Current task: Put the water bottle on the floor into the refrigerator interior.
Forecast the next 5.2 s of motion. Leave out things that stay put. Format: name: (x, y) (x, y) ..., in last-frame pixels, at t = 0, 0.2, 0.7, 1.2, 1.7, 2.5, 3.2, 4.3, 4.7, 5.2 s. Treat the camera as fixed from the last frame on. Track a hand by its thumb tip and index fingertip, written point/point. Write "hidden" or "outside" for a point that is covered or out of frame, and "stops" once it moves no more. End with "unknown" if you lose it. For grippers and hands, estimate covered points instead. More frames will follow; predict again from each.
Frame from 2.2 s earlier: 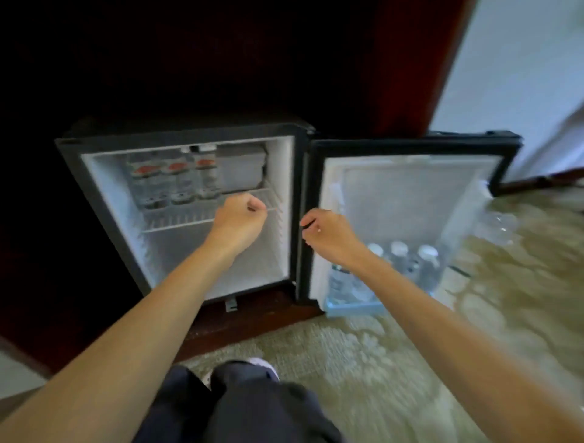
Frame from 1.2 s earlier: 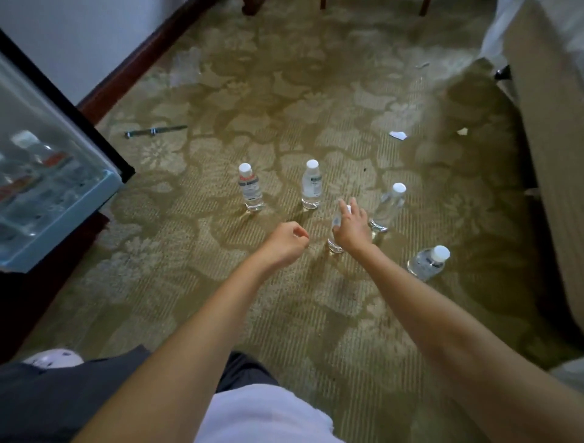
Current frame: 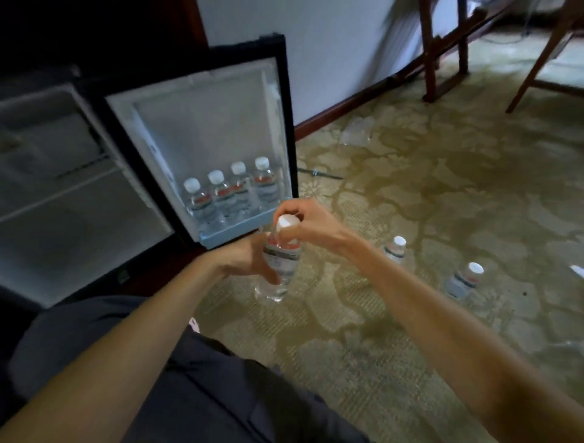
clear water bottle with white cap: (280, 258) (215, 222) (80, 169) (57, 155) (57, 149) (52, 146) stops
clear water bottle with white cap: outside outside outside outside outside outside outside outside outside (433, 385)
left hand: (281, 280)/(291, 254) (232, 238)/(231, 214) (92, 162)/(85, 163) (41, 156)/(36, 153) (8, 160)/(23, 164) (15, 167)/(15, 165) (143, 179)/(152, 182) (558, 434)/(555, 433) (499, 412)/(503, 415) (394, 378)/(396, 354)
right hand: (276, 240)/(275, 230) (208, 197)/(203, 186) (99, 210)/(96, 178) (60, 181)/(55, 172) (45, 167)/(56, 152) (43, 179)/(43, 156) (205, 176)/(198, 173) outside outside (433, 375)/(433, 359)

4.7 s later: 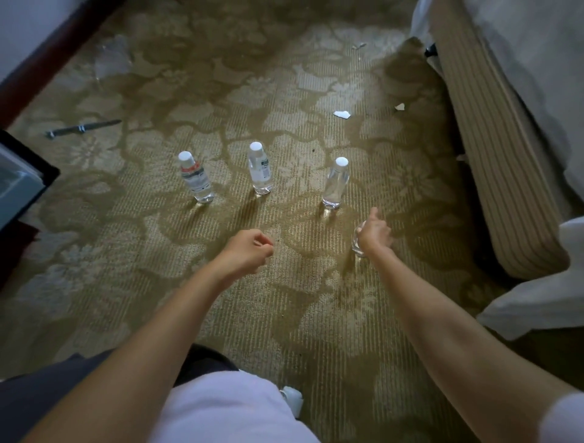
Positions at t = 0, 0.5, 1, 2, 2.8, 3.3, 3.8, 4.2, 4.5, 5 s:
clear water bottle with white cap: (362, 239) (227, 262) outside outside outside outside outside stops
left hand: (271, 247)/(277, 246) (190, 280)/(191, 259) outside outside outside outside outside outside (57, 193)/(77, 192) (245, 176)/(249, 176)
right hand: (366, 230)/(372, 215) (225, 254)/(220, 241) outside outside outside outside outside outside (145, 193)/(136, 196) (307, 176)/(316, 156)

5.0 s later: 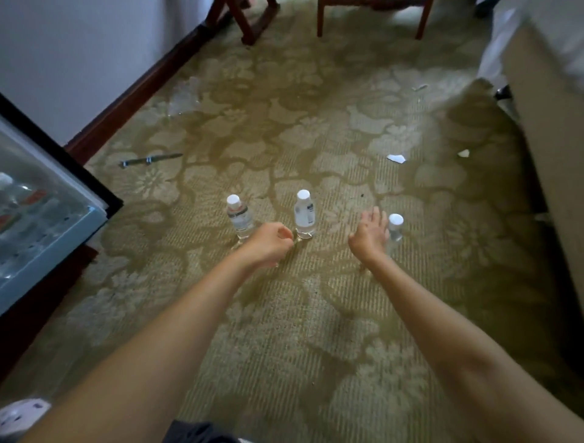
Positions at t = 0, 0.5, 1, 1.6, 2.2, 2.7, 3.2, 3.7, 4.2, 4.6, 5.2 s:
clear water bottle with white cap: (391, 233) (377, 255) (217, 271) outside outside outside outside outside outside outside outside
left hand: (290, 240)/(294, 237) (291, 266)/(294, 260) (168, 278)/(172, 259) outside outside outside outside outside outside outside outside
right hand: (355, 233)/(367, 211) (393, 242)/(384, 224) (209, 260)/(213, 242) outside outside outside outside outside outside outside outside

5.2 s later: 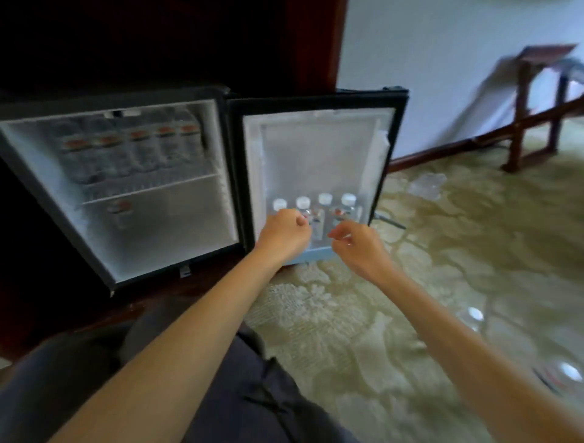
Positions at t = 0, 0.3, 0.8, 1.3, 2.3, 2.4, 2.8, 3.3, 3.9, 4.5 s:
clear water bottle with white cap: (469, 322) (469, 322) (469, 322) (459, 335) (255, 230) (228, 223) (147, 227) (140, 224) (143, 211) (140, 207)
left hand: (301, 224)/(308, 234) (442, 300)/(444, 306) (454, 322)/(444, 302) (427, 325)/(423, 314) (266, 244)/(265, 227) (242, 234)/(237, 216) (163, 229)/(157, 225) (142, 224)/(140, 222) (138, 227)/(134, 215) (137, 230)/(135, 220)
right hand: (336, 240)/(328, 234) (449, 322)/(441, 316) (475, 331)/(486, 307) (466, 344)/(460, 322) (246, 207)/(252, 203) (215, 200)/(219, 194) (171, 249)/(161, 236) (147, 248)/(146, 238) (135, 229)/(146, 215) (153, 230)/(162, 218)

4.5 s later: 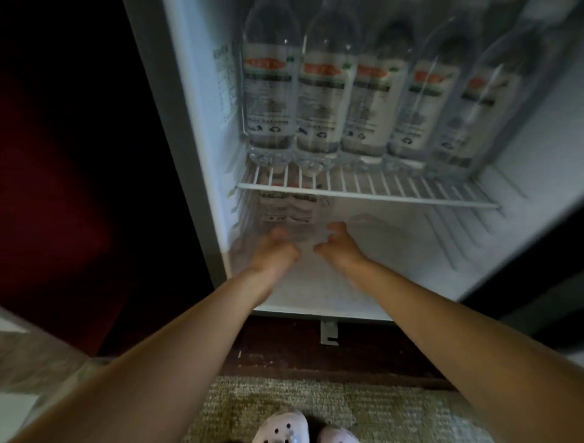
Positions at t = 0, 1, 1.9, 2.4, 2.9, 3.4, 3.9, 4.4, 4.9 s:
clear water bottle with white cap: hidden hidden hidden hidden hidden outside (353, 305) (322, 234) (337, 209)

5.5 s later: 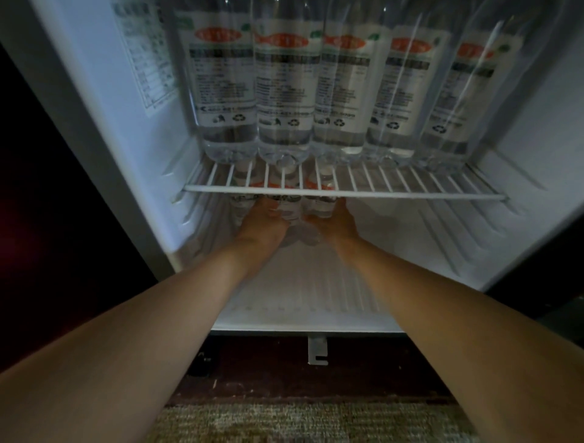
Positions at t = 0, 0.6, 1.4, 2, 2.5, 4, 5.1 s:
clear water bottle with white cap: hidden hidden hidden hidden hidden (309, 353) (355, 207)
left hand: (286, 218)/(283, 198) (275, 245)/(279, 234) unknown
right hand: (301, 213)/(329, 191) (307, 251)/(331, 229) unknown

